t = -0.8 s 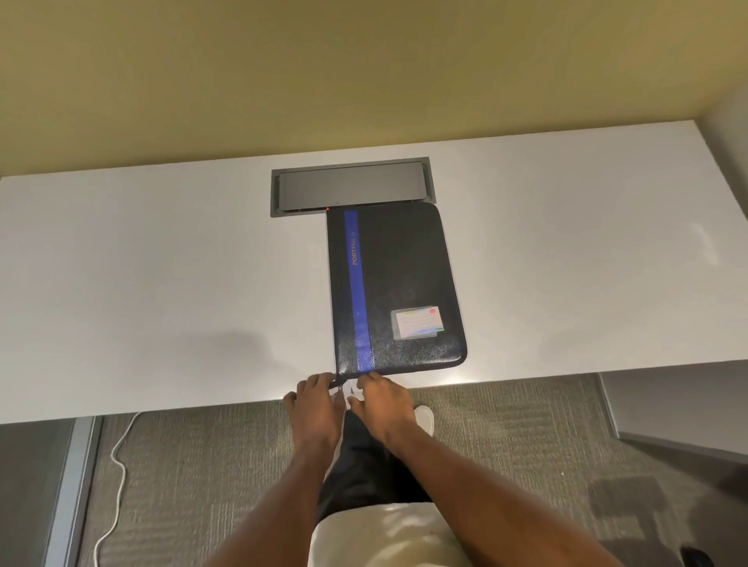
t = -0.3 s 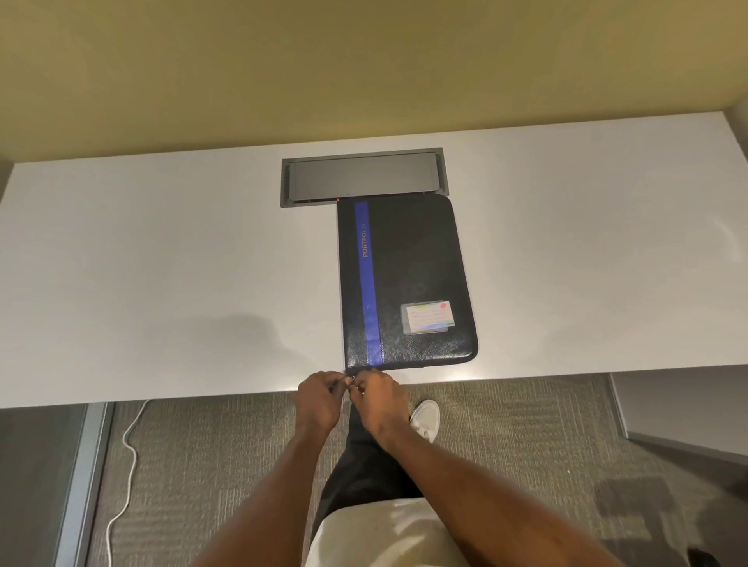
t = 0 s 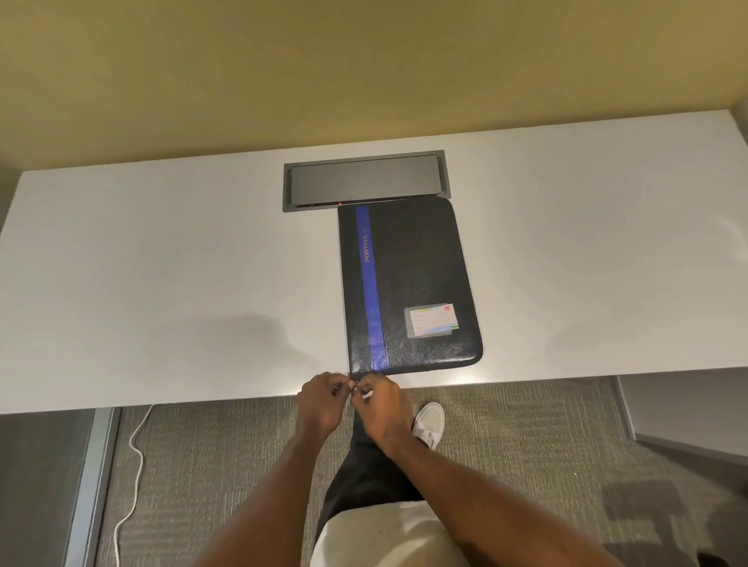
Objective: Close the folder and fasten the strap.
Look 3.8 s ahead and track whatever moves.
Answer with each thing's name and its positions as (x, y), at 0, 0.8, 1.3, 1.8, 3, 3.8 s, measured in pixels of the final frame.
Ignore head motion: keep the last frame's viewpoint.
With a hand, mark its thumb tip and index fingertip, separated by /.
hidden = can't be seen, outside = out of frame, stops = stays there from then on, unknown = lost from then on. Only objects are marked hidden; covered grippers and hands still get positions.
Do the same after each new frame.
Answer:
left hand: (350, 383)/(353, 388) (360, 386)/(360, 394) (347, 379)/(348, 388) (435, 382)/(419, 315) (437, 376)/(433, 312) (412, 258)/(401, 230)
right hand: (356, 389)/(359, 389) (371, 385)/(377, 385) (438, 375)/(441, 380) (461, 381)/(461, 388) (496, 308)/(493, 311) (483, 290)/(482, 291)

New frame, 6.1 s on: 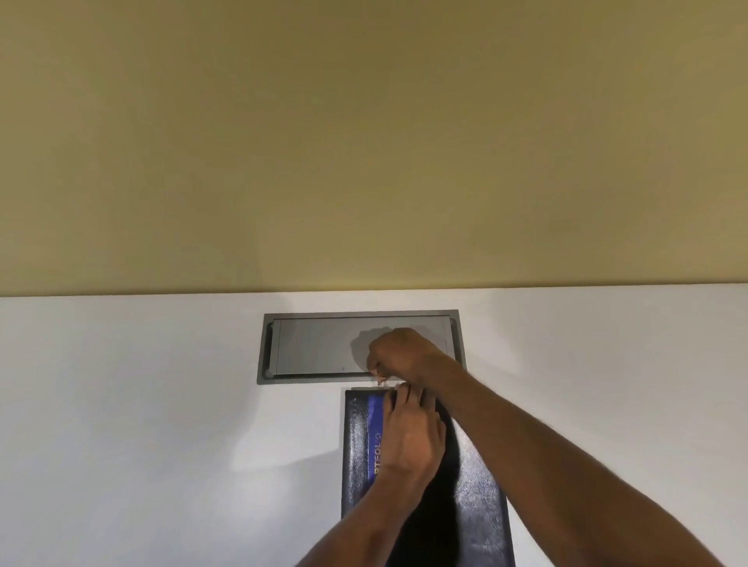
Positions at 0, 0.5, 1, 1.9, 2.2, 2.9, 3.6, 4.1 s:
black zip folder with blue stripe: (423, 491) (422, 499) (430, 535) (434, 551) (432, 551) (365, 457) (345, 413) (348, 426)
right hand: (391, 373)/(384, 374) (358, 381)/(349, 356) (429, 446)/(457, 404) outside (497, 565)/(492, 557) (436, 453)/(436, 448) (392, 424)/(414, 408) (353, 519)/(381, 470)

